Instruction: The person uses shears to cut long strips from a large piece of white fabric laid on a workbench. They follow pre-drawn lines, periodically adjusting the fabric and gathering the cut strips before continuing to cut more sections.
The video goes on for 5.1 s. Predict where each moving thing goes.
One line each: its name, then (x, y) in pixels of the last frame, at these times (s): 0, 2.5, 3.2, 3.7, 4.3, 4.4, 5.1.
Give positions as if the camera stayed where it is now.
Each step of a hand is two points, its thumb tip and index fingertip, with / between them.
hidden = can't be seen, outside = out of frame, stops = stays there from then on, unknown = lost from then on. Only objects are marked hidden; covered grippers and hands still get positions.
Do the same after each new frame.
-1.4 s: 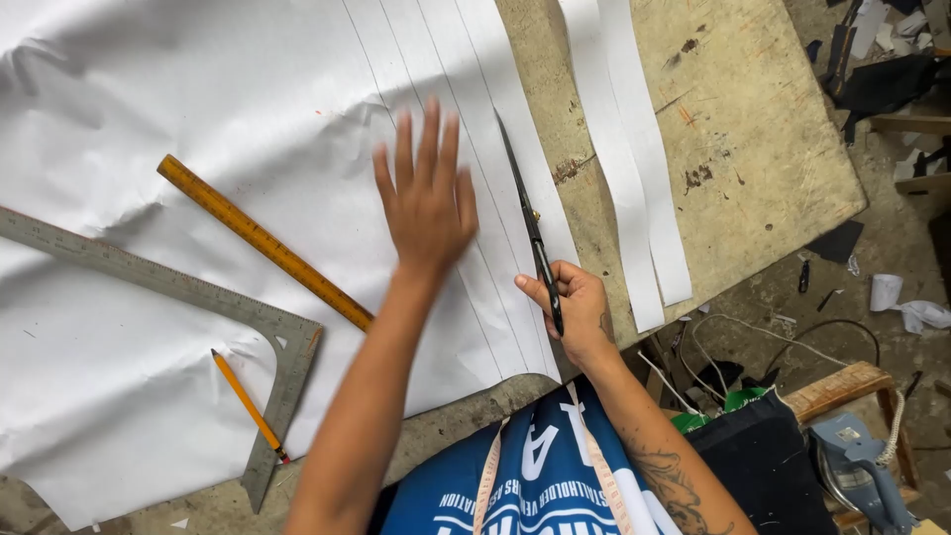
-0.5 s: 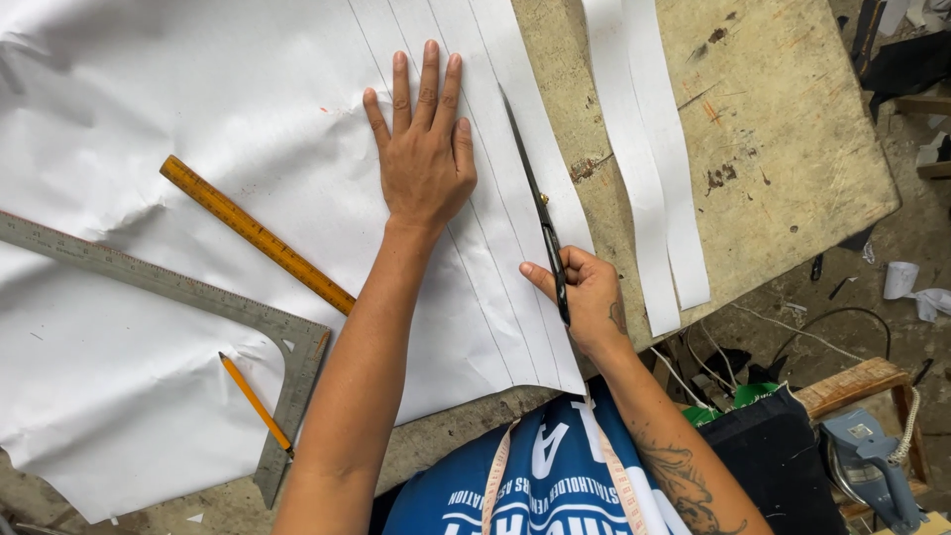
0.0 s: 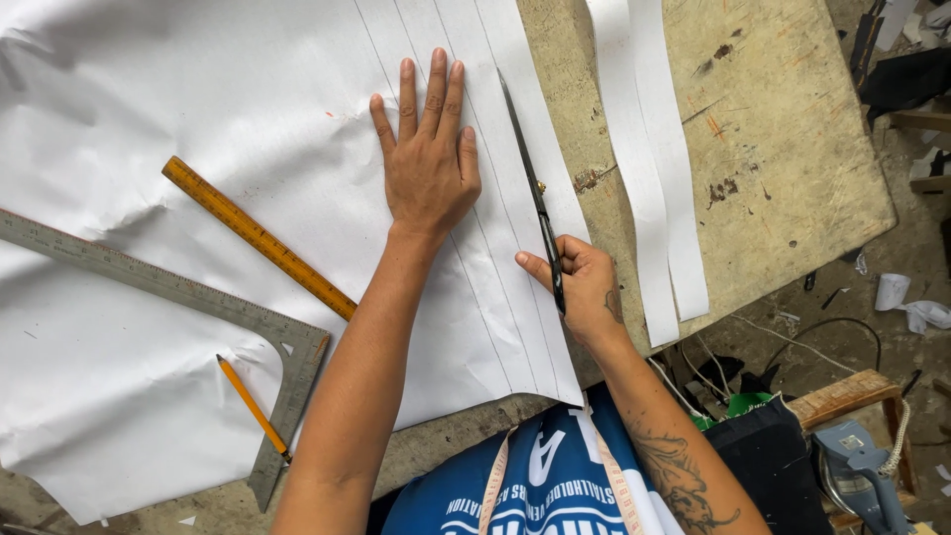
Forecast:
black tailor's shears with brass pivot: (538, 201) (512, 128) (501, 90) (492, 59) (477, 29) (473, 15) outside
right hand: (518, 257)/(557, 275) (492, 189)/(538, 208) (478, 150)/(530, 174) (469, 123)/(514, 146) (456, 93)/(499, 117) (452, 82)/(503, 109) (439, 49)/(490, 78)

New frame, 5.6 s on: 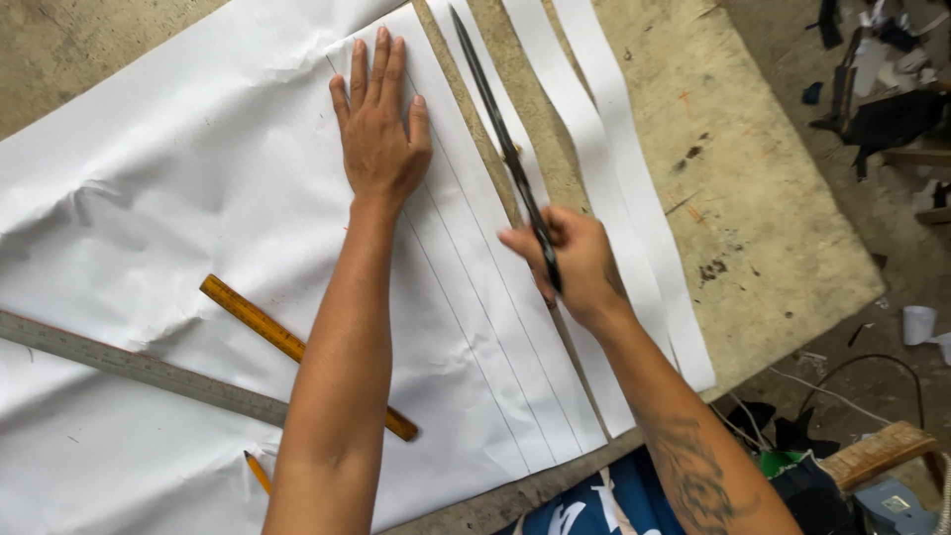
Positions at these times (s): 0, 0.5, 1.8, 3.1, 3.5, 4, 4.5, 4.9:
black tailor's shears with brass pivot: (513, 160) (688, 413) (623, 519) (617, 511) (609, 492) (597, 467) (590, 452) (587, 450)
left hand: (417, 104)/(398, 37) (583, 259)/(559, 180) (547, 427)/(548, 383) (535, 427)/(529, 376) (534, 426)/(528, 376) (524, 415)/(524, 369) stops
right hand: (502, 237)/(536, 250) (672, 477)/(692, 491) outside outside outside (607, 534)/(608, 522) (599, 522)/(602, 513) (595, 514)/(597, 508)

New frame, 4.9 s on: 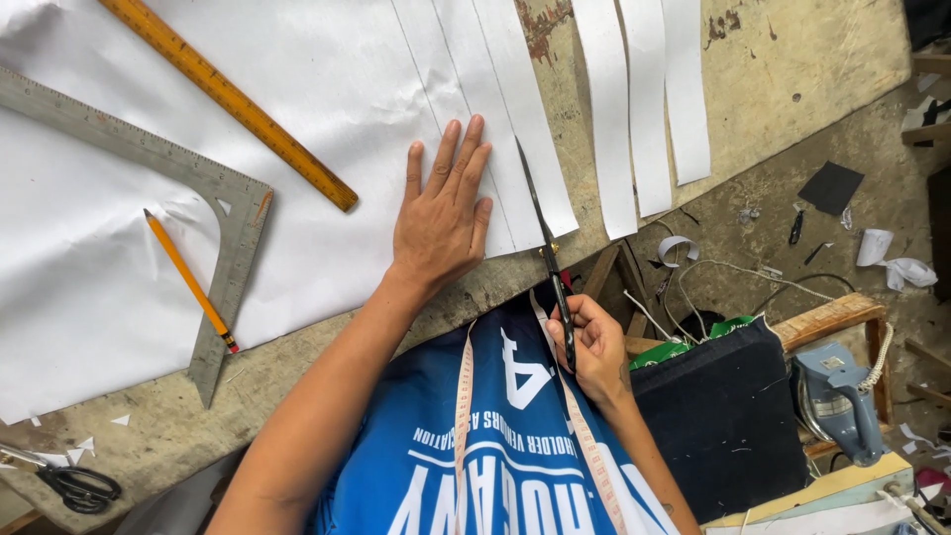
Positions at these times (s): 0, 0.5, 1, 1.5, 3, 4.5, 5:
black tailor's shears with brass pivot: (550, 256) (546, 231) (538, 207) (533, 190) (512, 136) (507, 107) (501, 86)
left hand: (488, 195)/(491, 137) (488, 194)/(490, 137) (488, 193)/(490, 135) (487, 193)/(489, 133) (484, 192)/(488, 132) outside outside
right hand: (549, 318)/(552, 316) (544, 295)/(548, 292) (539, 272)/(543, 272) (535, 258)/(537, 259) (511, 204)/(517, 210) (505, 179)/(517, 187) (498, 160)/(507, 163)

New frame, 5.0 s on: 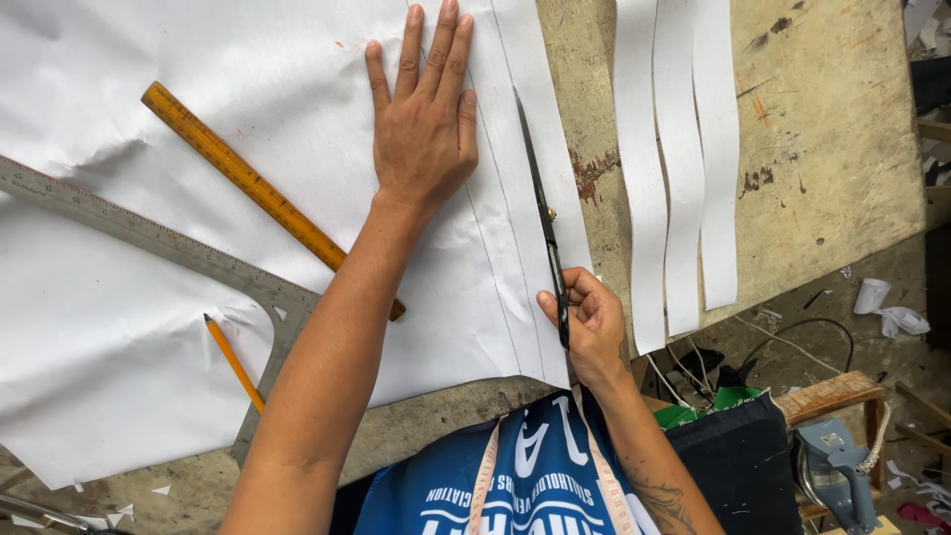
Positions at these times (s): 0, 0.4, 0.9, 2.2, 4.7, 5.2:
black tailor's shears with brass pivot: (547, 224) (541, 202) (536, 178) (522, 130) (508, 57) (501, 30)
right hand: (542, 295)/(548, 291) (535, 275)/(541, 270) (533, 250)/(539, 252) (518, 203)/(527, 210) (502, 134)/(514, 145) (496, 111)/(509, 123)

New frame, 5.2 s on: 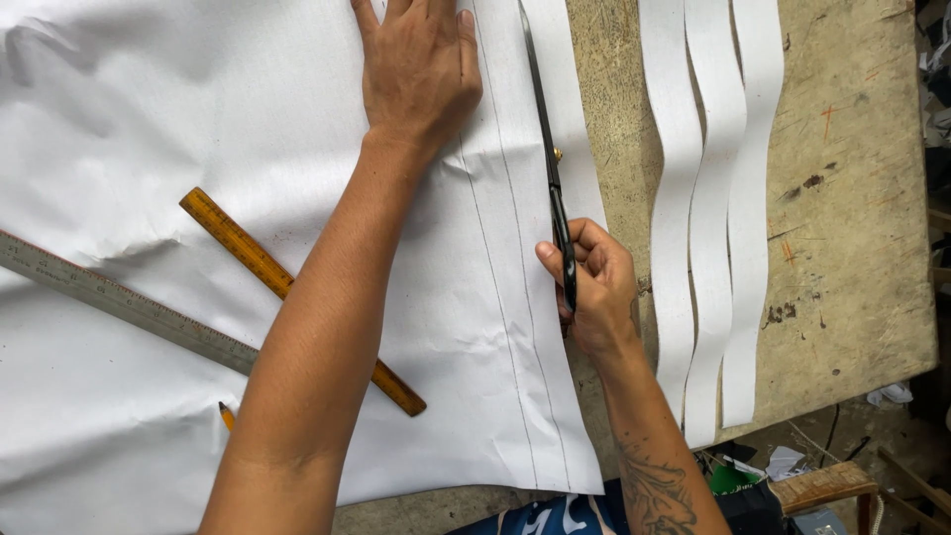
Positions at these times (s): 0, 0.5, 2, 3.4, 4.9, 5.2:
black tailor's shears with brass pivot: (553, 169) (547, 151) (533, 71) (784, 443) (830, 316) (830, 316)
bunch of long white fabric strips: (710, 208) (710, 208) (710, 208) (710, 208) (613, 282) (613, 304)
right hand: (542, 246)/(551, 252) (536, 226)/(546, 233) (510, 151)/(525, 161) (720, 475)/(724, 476) (655, 323)/(645, 287) (663, 336)/(633, 318)

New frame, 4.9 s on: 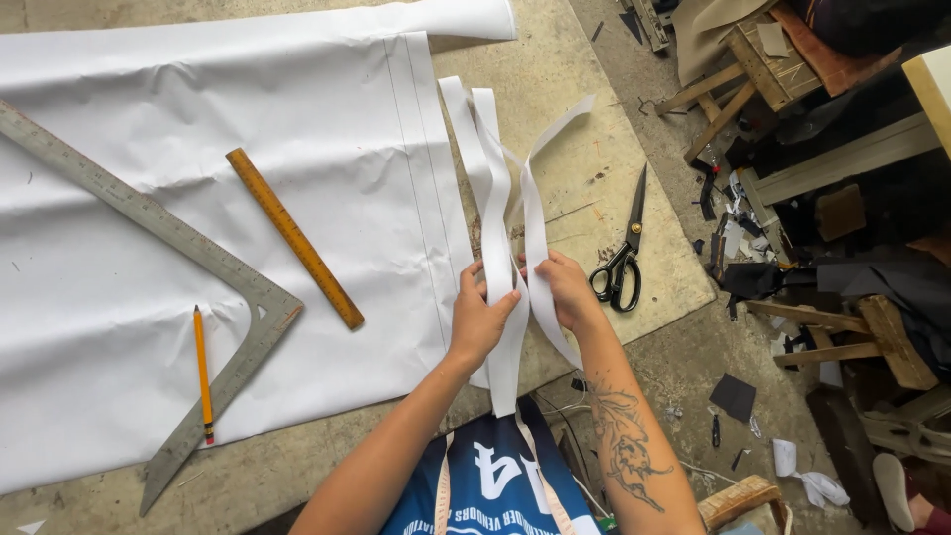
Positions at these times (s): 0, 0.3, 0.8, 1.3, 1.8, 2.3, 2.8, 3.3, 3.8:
bunch of long white fabric strips: (505, 253) (503, 259) (520, 275) (459, 337) (369, 346) (277, 408) (220, 415) (105, 472) (131, 452)
left hand: (517, 293)/(480, 264) (500, 299)/(475, 274) (500, 318)/(492, 320) (464, 286)/(484, 267) (286, 245)/(320, 220) (110, 335)/(166, 326) outside/(8, 371) outside outside
right hand: (531, 268)/(526, 253) (533, 263)/(516, 263) (502, 300)/(498, 288) (454, 428)/(443, 420) (439, 477)/(430, 488) (385, 499)/(387, 491) (427, 460)/(415, 456) (376, 454)/(393, 472) (340, 387)/(342, 378)

